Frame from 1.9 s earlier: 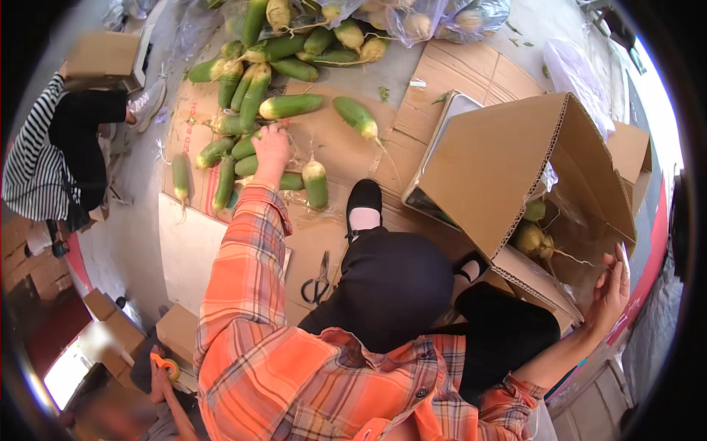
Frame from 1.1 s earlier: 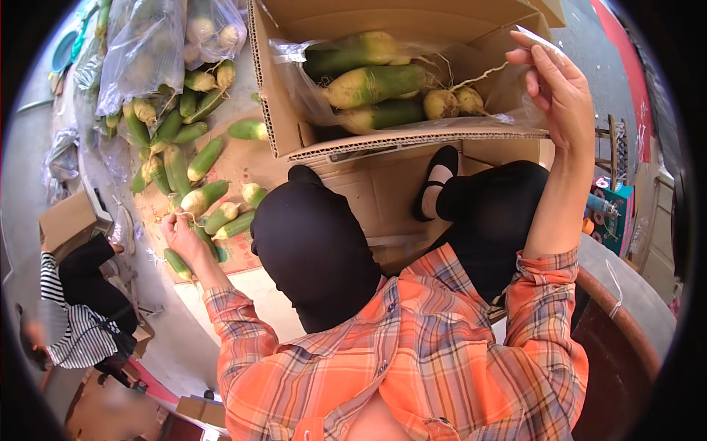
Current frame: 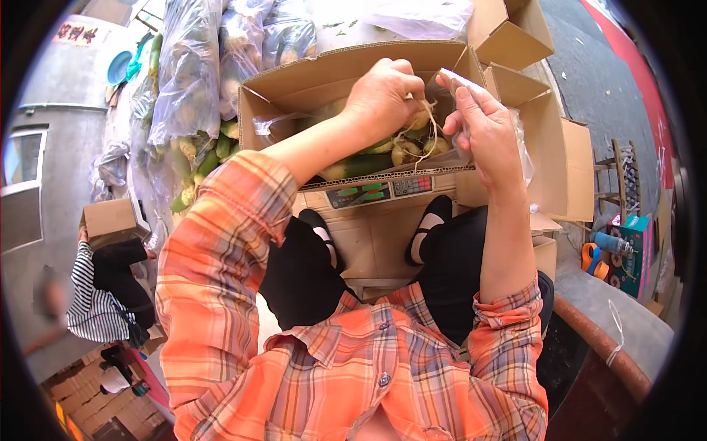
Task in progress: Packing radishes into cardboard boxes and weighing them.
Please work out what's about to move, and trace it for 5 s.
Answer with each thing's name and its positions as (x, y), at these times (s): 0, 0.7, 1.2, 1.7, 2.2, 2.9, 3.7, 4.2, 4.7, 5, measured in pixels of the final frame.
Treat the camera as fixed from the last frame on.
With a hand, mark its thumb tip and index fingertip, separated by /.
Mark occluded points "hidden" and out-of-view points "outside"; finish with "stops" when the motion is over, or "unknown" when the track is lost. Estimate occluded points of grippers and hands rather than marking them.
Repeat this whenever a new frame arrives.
green radish with long root: (415, 116) (406, 128) stops
plump green radish: (272, 176) (272, 176) (272, 176) (272, 176) (272, 176) (275, 177) (227, 204) (313, 114) (438, 117) (434, 119)
clear plastic bag: (392, 146) (364, 141) (365, 137) (368, 133) (396, 126) (430, 131) (363, 136) (387, 142) (382, 137) (388, 148)
left hand: (416, 105)/(418, 100) (285, 96)/(287, 74) (189, 168)/(194, 161) (181, 177)/(188, 171) (271, 251)/(275, 251) (308, 194)/(306, 180) (180, 208)/(192, 217) (198, 88)/(227, 117) (441, 114)/(434, 120) (439, 128)/(440, 122)
right hand: (461, 91)/(445, 78) (457, 92)/(441, 87) (463, 86)/(452, 84) (465, 83)/(456, 82) (480, 83)/(473, 80) (487, 83)/(482, 78) (469, 85)/(458, 82) (471, 86)/(456, 77) (460, 82)/(445, 79) (450, 85)/(438, 89)

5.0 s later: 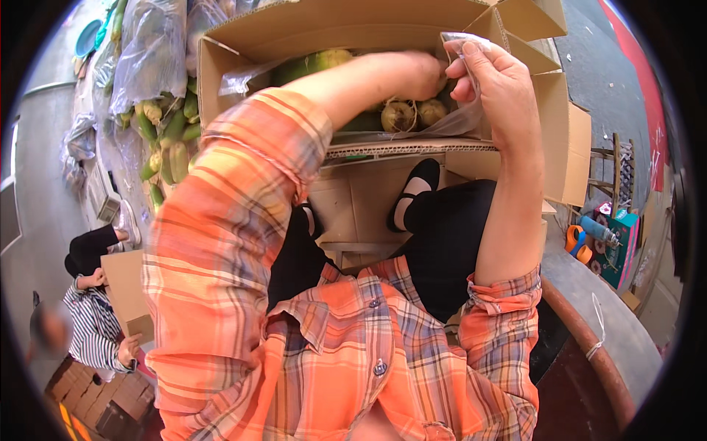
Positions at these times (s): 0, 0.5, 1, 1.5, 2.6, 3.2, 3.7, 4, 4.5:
plump green radish: (436, 79) (428, 82) (428, 82) (428, 82) hidden (186, 199) (220, 190) stops
clear plastic bag: (381, 110) (350, 97) (354, 91) (375, 111) (466, 74) (395, 76) (423, 82) (431, 85) (398, 92)
left hand: (438, 89)/(439, 82) (166, 56)/(173, 43) (182, 79)/(186, 79) (408, 69)/(406, 68) (47, 256)/(87, 244) (163, 199)/(178, 192) (255, 177)/(248, 168) (235, 196)/(235, 192) (216, 209)/(217, 214)
right hand: (465, 46)/(448, 47) (447, 49)/(442, 48) (449, 47)/(451, 57) (467, 38)/(453, 40) (499, 38)/(487, 35) (504, 39)/(492, 36) (509, 41)/(499, 39) (515, 44)/(505, 41) (507, 46)/(495, 43)

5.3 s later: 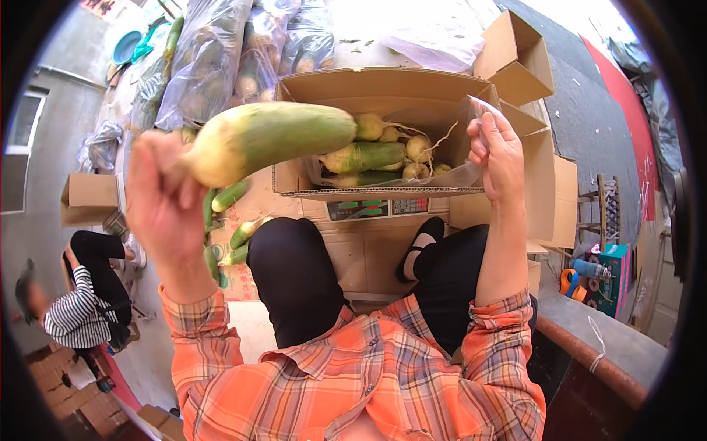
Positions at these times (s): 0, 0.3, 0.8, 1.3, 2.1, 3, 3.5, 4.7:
green radish: (268, 138) (438, 112) (440, 139) (441, 154) (441, 154) (441, 154) (441, 154) hidden
clear plastic bag: (392, 152) (406, 155) (384, 134) (396, 155) (383, 154) (387, 154) (394, 153) (377, 136)
left hand: (138, 148)/(166, 168) (429, 73)/(430, 99) (452, 170)/(451, 169) (398, 82)/(391, 79) (299, 98)/(288, 92) (304, 122)/(302, 121) (334, 144)/(332, 156) (348, 112)/(360, 113)
right hand: (486, 114)/(472, 105) (496, 119)/(479, 112) (485, 125)/(474, 126) (467, 122)/(461, 125) (469, 121)/(467, 130) (473, 117)/(461, 129) (463, 116)/(452, 128) (419, 99)/(398, 102)

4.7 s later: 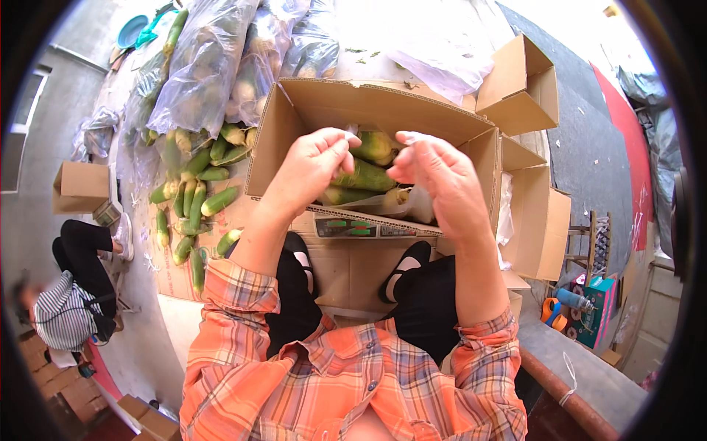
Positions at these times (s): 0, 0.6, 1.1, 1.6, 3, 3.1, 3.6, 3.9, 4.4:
clear plastic bag: (373, 176) (351, 177) (362, 180) (370, 165) (371, 192) (376, 193) (361, 181) (360, 183) (365, 187)
left hand: (346, 146)/(358, 146) (327, 136)/(337, 129) (308, 141)/(320, 124) (303, 144)/(316, 125) (349, 171)/(343, 166) (352, 174)/(344, 166) (337, 146)/(335, 143) (332, 147)/(330, 144) (349, 128)/(349, 135)
right hand: (422, 144)/(399, 142) (334, 130)/(331, 132) (317, 166)/(327, 161) (307, 153)/(311, 154) (349, 126)/(329, 141) (345, 132)/(332, 155) (370, 167)/(378, 170) (379, 173)/(383, 174) (366, 128)/(355, 143)

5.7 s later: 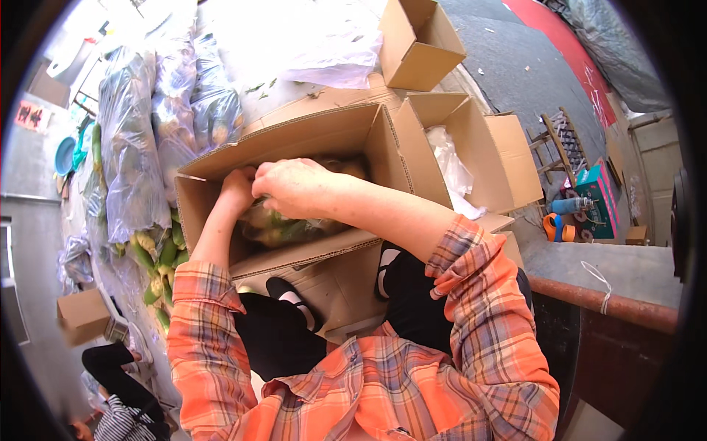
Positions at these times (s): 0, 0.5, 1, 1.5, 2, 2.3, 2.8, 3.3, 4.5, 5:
clear plastic bag: (289, 215) (279, 203) (270, 224) (202, 348) (286, 427) (276, 428) hidden hidden hidden hidden
open cardboard box: (296, 190) (290, 200) (271, 218) (198, 369) (279, 428) (271, 428) (255, 433) hidden hidden hidden
digital weighing scale: (315, 255) (315, 255) (315, 255) (315, 255) (315, 255) (315, 255) (315, 255) (315, 255) (317, 202) (306, 198)
left hand: (263, 183)/(260, 180) (221, 187)/(196, 186) (204, 235)/(205, 233) (199, 402)/(194, 397) outside outside (163, 378)/(155, 368) (248, 234)/(237, 236) (255, 222)/(254, 225) (242, 221)/(247, 229)
right hand: (274, 204)/(269, 197) (392, 140)/(414, 148) (388, 132)/(396, 137) (204, 292)/(217, 279) (255, 414)/(255, 409) (242, 418)/(241, 410) (274, 276)/(284, 278) (371, 192)/(374, 196) (352, 184)/(358, 182) (343, 184)/(341, 179)

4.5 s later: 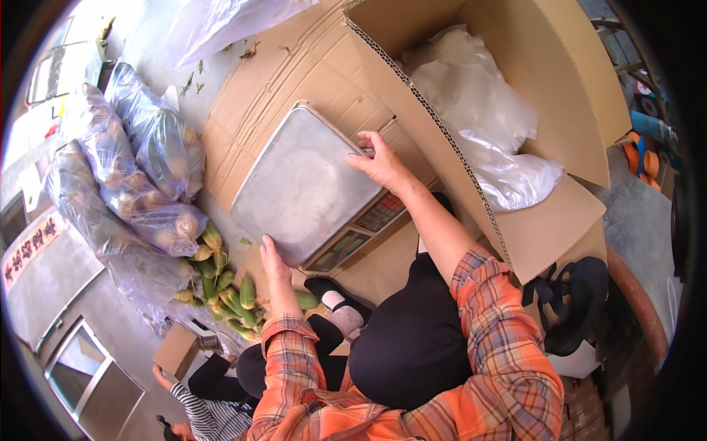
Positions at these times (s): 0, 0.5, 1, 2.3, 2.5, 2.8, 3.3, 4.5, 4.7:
digital weighing scale: (316, 190) (298, 197) (220, 256) (224, 297) (229, 313) (227, 324) (218, 305) (303, 200) (302, 200)
left hand: (262, 237)/(266, 233) (247, 246)/(262, 238) unknown
right hand: (348, 158)/(358, 142) (324, 188)/(326, 166) (320, 267)/(291, 215) (321, 273)/(288, 228) (315, 289)/(276, 251) (315, 303)/(275, 266) (311, 292)/(273, 247) (346, 153)/(349, 143) (345, 150)/(348, 142)

